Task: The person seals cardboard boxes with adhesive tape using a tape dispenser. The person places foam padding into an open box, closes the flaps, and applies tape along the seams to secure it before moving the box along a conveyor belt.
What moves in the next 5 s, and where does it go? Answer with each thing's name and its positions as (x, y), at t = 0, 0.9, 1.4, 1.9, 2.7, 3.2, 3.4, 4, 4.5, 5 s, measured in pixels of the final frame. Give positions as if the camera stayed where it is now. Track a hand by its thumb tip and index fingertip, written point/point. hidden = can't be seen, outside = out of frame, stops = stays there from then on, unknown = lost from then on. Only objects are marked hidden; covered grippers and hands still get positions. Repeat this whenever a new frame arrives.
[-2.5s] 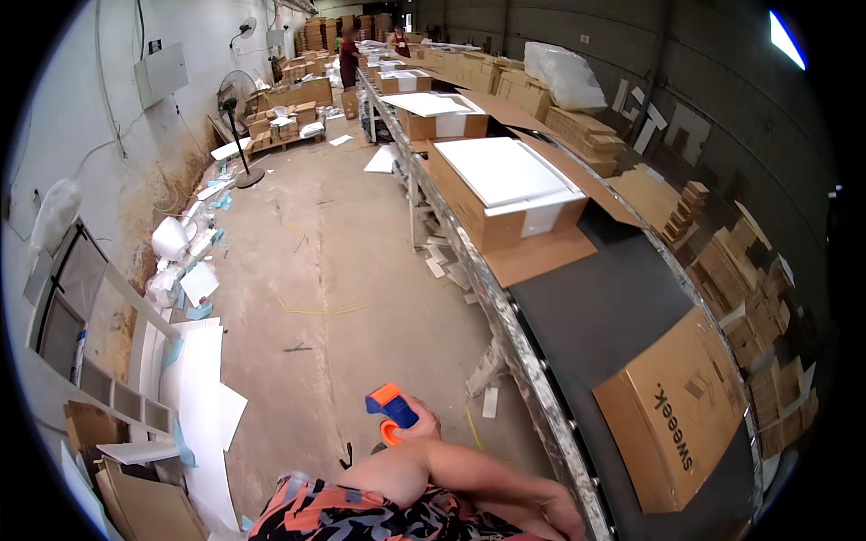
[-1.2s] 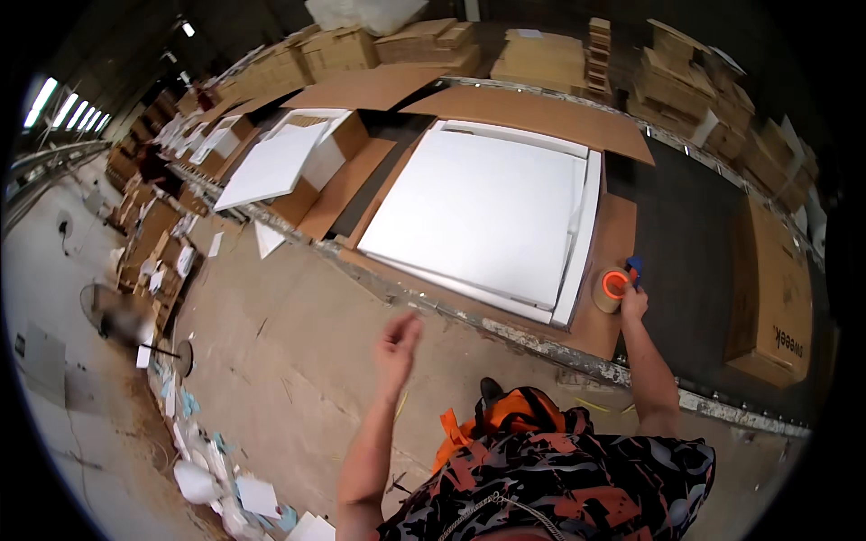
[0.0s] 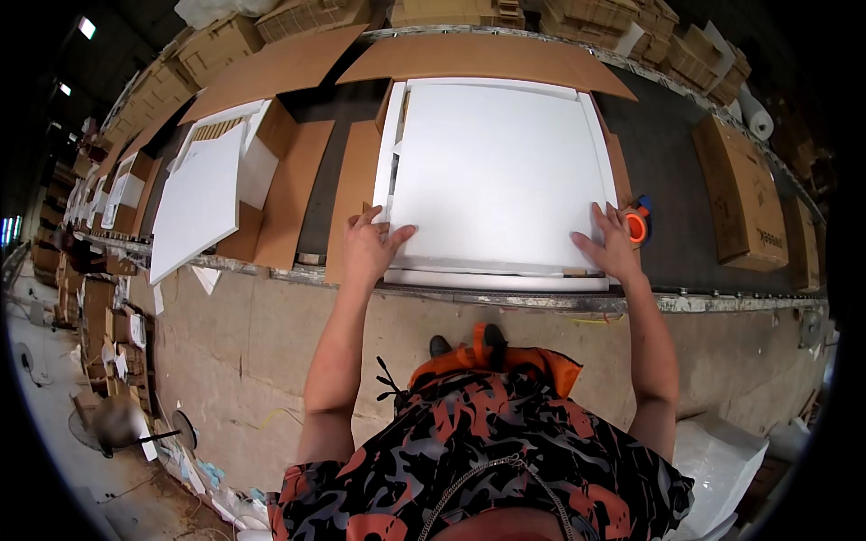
large sweeek cardboard box: (490, 183) (490, 183) (490, 183) (490, 183) (490, 183) (547, 196) (548, 199) (557, 202) (556, 197) (539, 203)
white foam sheet: (494, 173) (485, 129) (508, 130) (563, 177) (566, 186) (560, 174) (561, 176) (570, 179) stops
left hand: (411, 230)/(389, 232) (450, 241)/(449, 204) (458, 248)/(453, 212) (517, 269)/(526, 238) (496, 315)/(501, 245) (501, 325)/(500, 266) (514, 325)/(513, 261) (520, 325)/(489, 252) (528, 314)/(510, 251) (534, 305)/(544, 270)
right hand: (575, 238)/(597, 207) (584, 244)/(591, 202) (576, 248)/(592, 211) (558, 255)/(555, 212) (572, 280)/(566, 234) (561, 314)/(587, 261) (569, 304)/(598, 258) (577, 315)/(608, 269) (590, 279)/(614, 257) (661, 126)/(671, 115)

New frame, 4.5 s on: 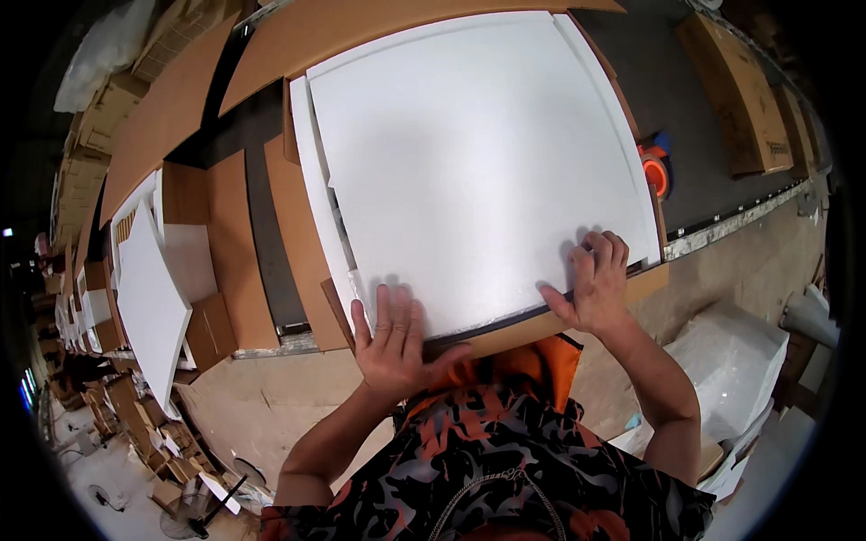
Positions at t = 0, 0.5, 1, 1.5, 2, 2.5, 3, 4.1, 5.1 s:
large sweeek cardboard box: (474, 183) (460, 186) (461, 155) (464, 110) (505, 99) (485, 112) (465, 104) (466, 132) (466, 126)
left hand: (469, 356)/(420, 298) (475, 341)/(477, 298) (481, 332)/(485, 289) (507, 323)/(508, 264) (533, 309)/(541, 271) (573, 288)/(578, 224) (566, 286)/(573, 226) (569, 12)/outside (626, 281)/(663, 223)
right hand: (546, 288)/(575, 251) (612, 22)/(623, 5) outside (656, 195)/(656, 167) (650, 254)/(665, 231) (634, 260)/(647, 239) (652, 242)/(668, 221) (660, 264)/(662, 256) (689, 151)/(686, 145)

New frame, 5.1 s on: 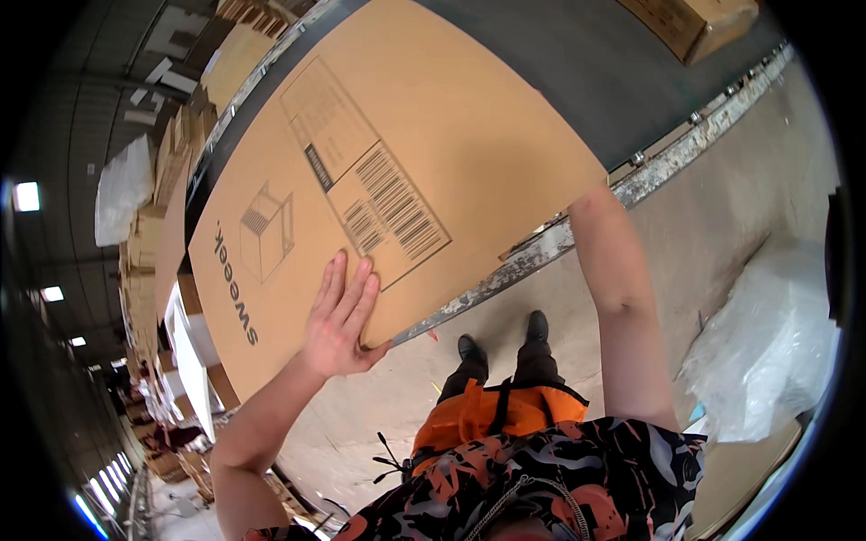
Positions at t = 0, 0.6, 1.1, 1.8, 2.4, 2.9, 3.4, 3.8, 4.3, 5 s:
blue and orange tape dispenser: hidden (410, 195) (494, 291) (398, 339) (419, 375) (408, 394) (275, 360) (350, 376) (389, 409) (402, 419)
large sweeek cardboard box: (352, 196) (355, 197) (364, 197) (363, 189) (368, 194) (360, 202) (367, 191) stops
left hand: (384, 338)/(372, 272) (406, 316)/(401, 253) (412, 319)/(409, 259) (344, 363)/(319, 316) (345, 362)/(323, 327) (324, 373)/(289, 348) (332, 366)/(304, 343) (333, 367)/(303, 345) (347, 355)/(294, 321) (320, 417)/(326, 411)
right hand: (505, 105)/(517, 94) (435, 218)/(422, 148) (500, 332)/(508, 308) (412, 370)/(401, 302) (422, 387)/(424, 361) (417, 410)/(415, 382) (264, 362)/(276, 339) (361, 407)/(366, 390) (429, 431)/(380, 408) (472, 430)/(396, 447)

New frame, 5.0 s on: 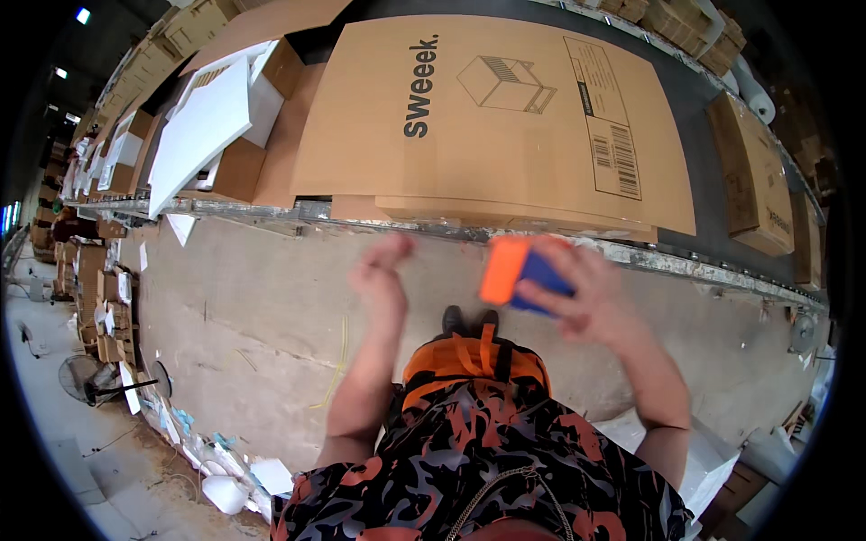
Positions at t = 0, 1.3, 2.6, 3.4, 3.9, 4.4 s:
blue and orange tape dispenser: (528, 276) (553, 232) (684, 245) (722, 315) (661, 321) (667, 325)
left hand: (404, 240)/(411, 239) (383, 181)/(378, 193) (453, 196)/(438, 155) (559, 230)/(551, 165) (409, 207)/(387, 195) (504, 191)/(449, 214)
right hand: (565, 316)/(523, 293) (598, 278)/(554, 243) (686, 277)/(676, 253) (692, 348)/(692, 334) (663, 341)/(664, 315) (668, 355)/(676, 320)

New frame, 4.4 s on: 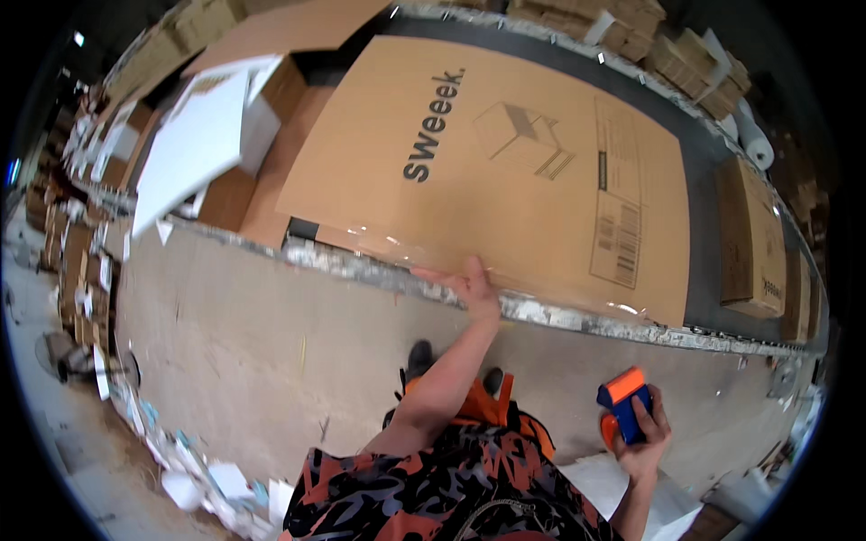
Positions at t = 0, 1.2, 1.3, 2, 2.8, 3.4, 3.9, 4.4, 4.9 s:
blue and orange tape dispenser: (624, 408) (636, 248) (636, 248) (636, 248) (636, 248) (636, 248) (636, 248) (636, 248) (707, 273)
large sweeek cardboard box: (507, 176) (531, 174) (538, 177) (574, 201) (606, 241) (616, 255) (636, 257) (659, 251) (648, 248)
left hand: (474, 254)/(418, 268) (586, 232)/(579, 195) (584, 231)/(576, 195) (496, 241)/(465, 233) (575, 353)/(589, 311) (579, 354)/(621, 308) (605, 350)/(638, 303) (620, 342)/(653, 300) (626, 342)/(654, 305)
right hand: (622, 432)/(636, 401) (664, 164)/(670, 175) (664, 163)/(669, 175) (668, 269)/(669, 284) (622, 339)/(638, 323) (638, 393)/(631, 389) (671, 364)/(666, 353) (706, 330)/(713, 333) (709, 264)/(703, 240)

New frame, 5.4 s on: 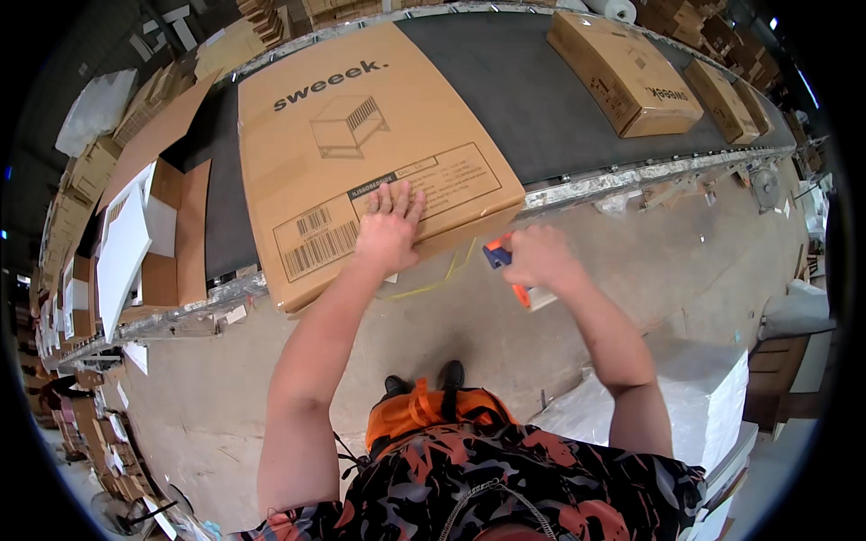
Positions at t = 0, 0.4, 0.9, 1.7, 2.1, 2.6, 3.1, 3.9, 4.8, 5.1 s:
blue and orange tape dispenser: (514, 270) (523, 259) (480, 141) (481, 264) (484, 311) (356, 255) (382, 301) (584, 211) (477, 275) (377, 315)
large sweeek cardboard box: (368, 156) (373, 158) (357, 155) (380, 157) (376, 154) (389, 153) stops
left hand: (409, 249)/(417, 193) (407, 249)/(415, 191) (407, 250)/(413, 189) (408, 254)/(412, 189) (420, 247)/(424, 180) (339, 296)/(313, 236) (348, 295)/(389, 273) (321, 308)/(361, 293) (515, 227)/(514, 223) (476, 243)/(483, 231)
right hand: (509, 258)/(513, 243) (489, 272)/(489, 260) (481, 172)/(483, 134) (461, 276)/(508, 270) (475, 321)/(513, 307) (377, 278)/(375, 234) (392, 334)/(400, 320) (594, 215)/(584, 211) (483, 287)/(491, 258) (379, 331)/(405, 298)

